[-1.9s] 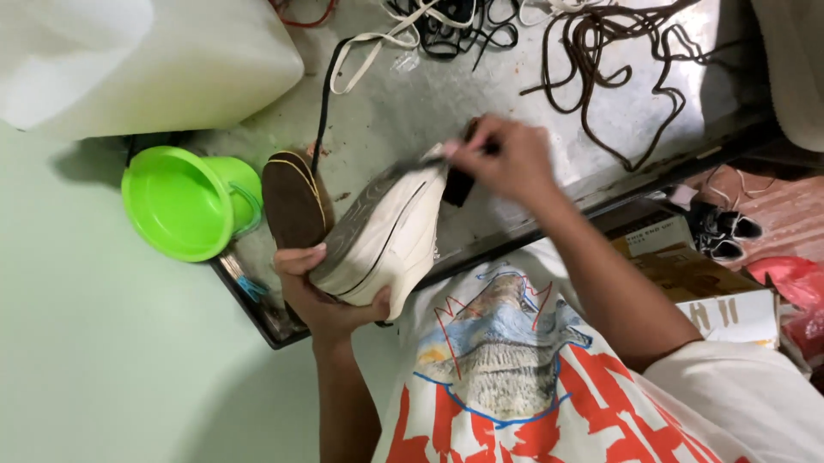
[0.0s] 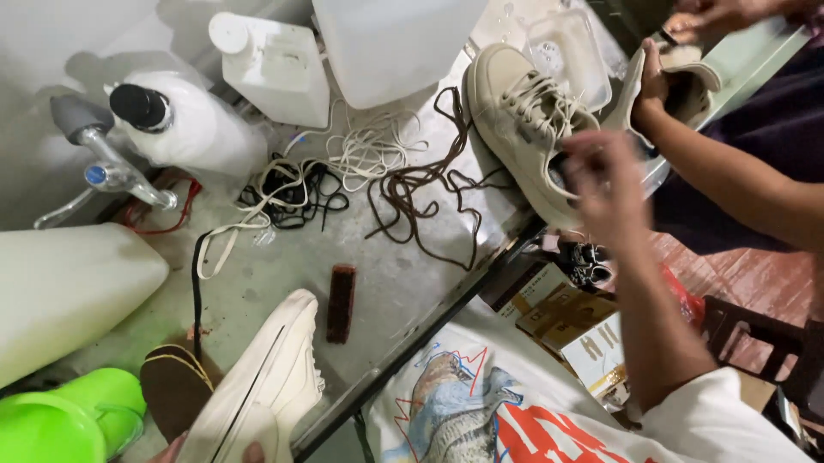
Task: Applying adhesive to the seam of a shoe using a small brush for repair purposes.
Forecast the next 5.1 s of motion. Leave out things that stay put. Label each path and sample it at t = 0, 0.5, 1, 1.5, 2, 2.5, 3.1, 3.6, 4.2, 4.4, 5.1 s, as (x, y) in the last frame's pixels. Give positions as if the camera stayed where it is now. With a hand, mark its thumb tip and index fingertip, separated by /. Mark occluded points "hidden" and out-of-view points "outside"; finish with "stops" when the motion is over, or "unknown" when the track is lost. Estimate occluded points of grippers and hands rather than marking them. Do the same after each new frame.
white sneaker with black stripe: hidden hidden (278, 353) (315, 330) (277, 369) (284, 384) (289, 378) (289, 385) (289, 379) (287, 382) (273, 372)
black toothbrush: (595, 161) (602, 68) (593, 81) (433, 226) (337, 322) (330, 333) (347, 317) (343, 306) (326, 343) (354, 307) (324, 348)
right hand: (572, 159)/(564, 141) (619, 85)/(608, 73) (612, 94)/(602, 82) (434, 217)/(463, 205) (325, 341)/(364, 294) (319, 355)/(352, 300) (338, 331)/(375, 288) (332, 310)/(364, 284) (300, 369)/(350, 324) (342, 323)/(388, 280) (308, 373)/(347, 327)

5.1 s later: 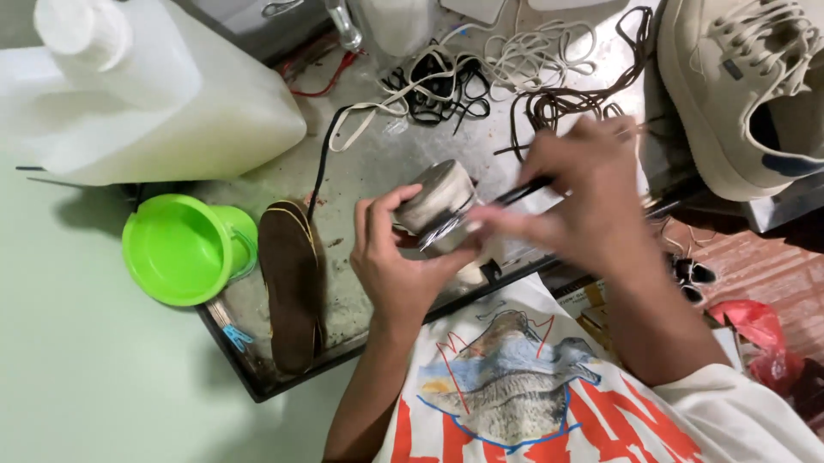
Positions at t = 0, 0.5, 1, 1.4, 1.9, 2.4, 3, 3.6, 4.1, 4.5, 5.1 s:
white sneaker with black stripe: (440, 212) (433, 221) (426, 222) (400, 243) (367, 246) (371, 259) (363, 266) (363, 270) stops
black toothbrush: (496, 205) (502, 177) (463, 206) (430, 207) (399, 233) (455, 196) (406, 241) (452, 192) (440, 194) (420, 211) (455, 190)
left hand: (483, 230)/(411, 191) (460, 229)/(394, 196) (446, 242)/(382, 205) (402, 270)/(336, 232) (369, 284)/(312, 245) (357, 306)/(302, 265) (350, 318)/(295, 280) (349, 328)/(295, 293) (342, 331)/(292, 299) (346, 331)/(298, 302) (349, 329)/(301, 298)
right hand: (475, 223)/(525, 191) (499, 184)/(542, 158) (462, 210)/(492, 187) (422, 208)/(452, 191) (394, 237)/(422, 220) (447, 197)/(481, 186) (403, 243)/(433, 229) (445, 194)/(473, 193) (435, 195)/(464, 194) (417, 214)/(443, 209) (453, 190)/(481, 190)

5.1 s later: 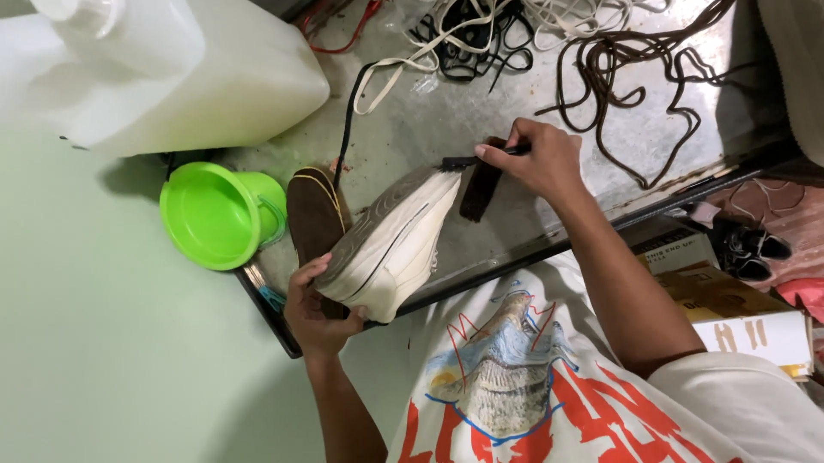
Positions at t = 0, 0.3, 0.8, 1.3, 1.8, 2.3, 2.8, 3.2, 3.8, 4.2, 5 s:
black toothbrush: (484, 157) (453, 181) (463, 168) (458, 167) (440, 185) (486, 150) (449, 175) (453, 170) (466, 174) (423, 225) (416, 221)
left hand: (369, 302)/(322, 270) (372, 303)/(323, 270) (376, 301)/(329, 270) (384, 301)/(337, 268) (379, 300)/(332, 269) (370, 298)/(326, 268) (363, 295)/(322, 265) (372, 294)/(323, 267) (377, 293)/(328, 267) stops
right hand: (481, 157)/(513, 156) (444, 180)/(474, 175) (457, 165)/(491, 161) (449, 169)/(485, 164) (433, 185)/(465, 176) (478, 147)/(513, 151) (440, 178)/(470, 166) (450, 174)/(478, 167) (458, 184)/(490, 169) (416, 230)/(446, 208) (411, 217)/(437, 199)

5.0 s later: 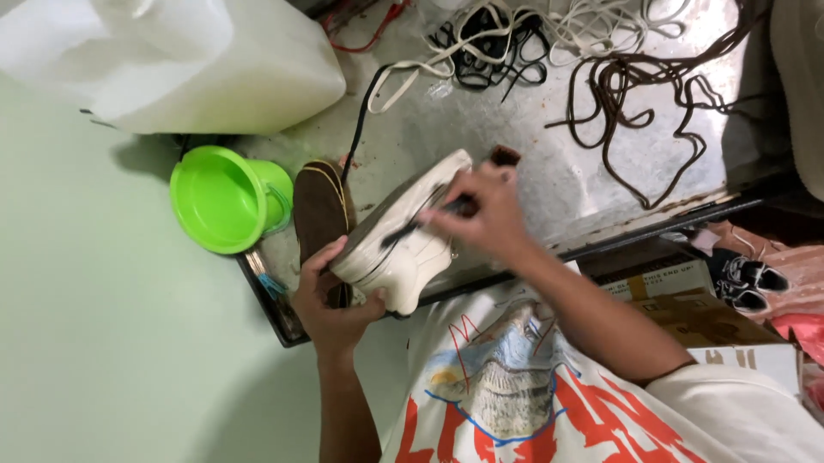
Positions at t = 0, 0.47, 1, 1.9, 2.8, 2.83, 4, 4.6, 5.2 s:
black toothbrush: (426, 221) (451, 193) (430, 217) (451, 196) (486, 165) (494, 156) (436, 193) (468, 160) (463, 176)
right hand: (422, 217)/(448, 201) (442, 199)/(468, 189) (424, 219)/(450, 205) (446, 194)/(476, 179) (482, 161)/(506, 160) (485, 157)/(510, 157) (431, 194)/(455, 183) (466, 160)/(494, 156) (460, 171)/(484, 168)

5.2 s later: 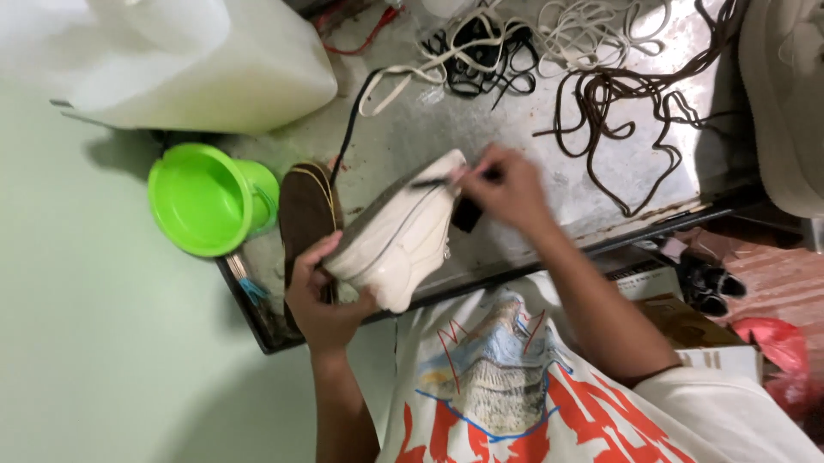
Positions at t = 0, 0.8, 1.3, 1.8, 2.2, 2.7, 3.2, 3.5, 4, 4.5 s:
white sneaker with black stripe: (397, 233) (375, 206) (387, 145) (401, 147) (430, 157) (434, 187) (446, 183) (455, 191) (483, 152) (481, 152)
black toothbrush: (453, 180) (619, 144) (572, 207) (580, 210) outside outside outside outside (681, 116) (574, 137)
left hand: (378, 283)/(333, 246) (357, 239)/(251, 218) (389, 163)/(308, 133) (414, 170)/(350, 116) (436, 170)/(378, 139) (446, 200)/(383, 186) (457, 194)/(400, 177) (466, 202)/(419, 180) (500, 179)/(461, 152) (506, 182)/(465, 145)
right hand: (450, 175)/(473, 173) (645, 158)/(645, 148) (609, 217)/(602, 206) (617, 219)/(606, 210) outside outside outside outside (718, 146)/(698, 157) (660, 157)/(629, 145)

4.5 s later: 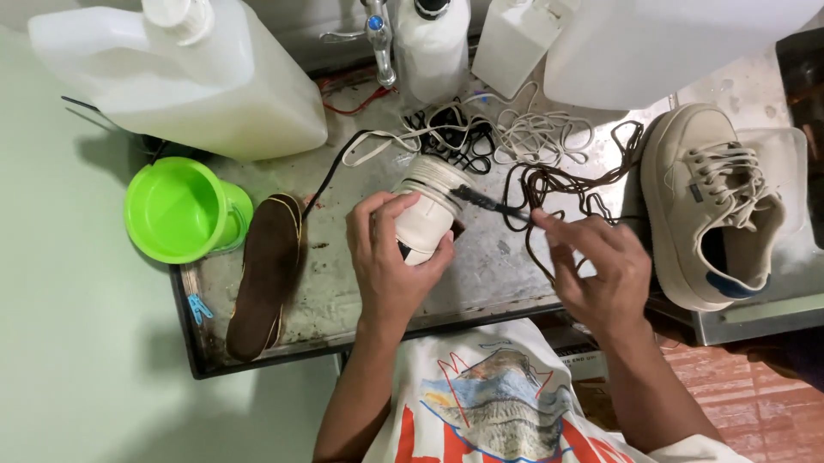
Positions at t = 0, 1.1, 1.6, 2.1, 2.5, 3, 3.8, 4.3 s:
white sneaker with black stripe: (426, 207) (428, 204) (431, 210) (425, 207) (421, 203) (384, 197) (374, 188) (368, 201)
black toothbrush: (500, 208) (472, 206) (473, 209) (448, 198) (434, 193) (423, 193) (398, 193) (413, 210)
left hand: (445, 235)/(414, 199) (440, 233)/(395, 203) (445, 237)/(399, 206) (438, 236)/(387, 204) (435, 235)/(382, 200) (394, 214)/(333, 186) (375, 204)/(317, 183) (366, 214)/(309, 196)
right hand: (560, 235)/(537, 221) (535, 233)/(510, 228) (537, 238)/(511, 232) (517, 227)/(481, 217) (493, 220)/(464, 213) (466, 217)/(453, 209) (429, 218)/(423, 206) (444, 235)/(437, 224)

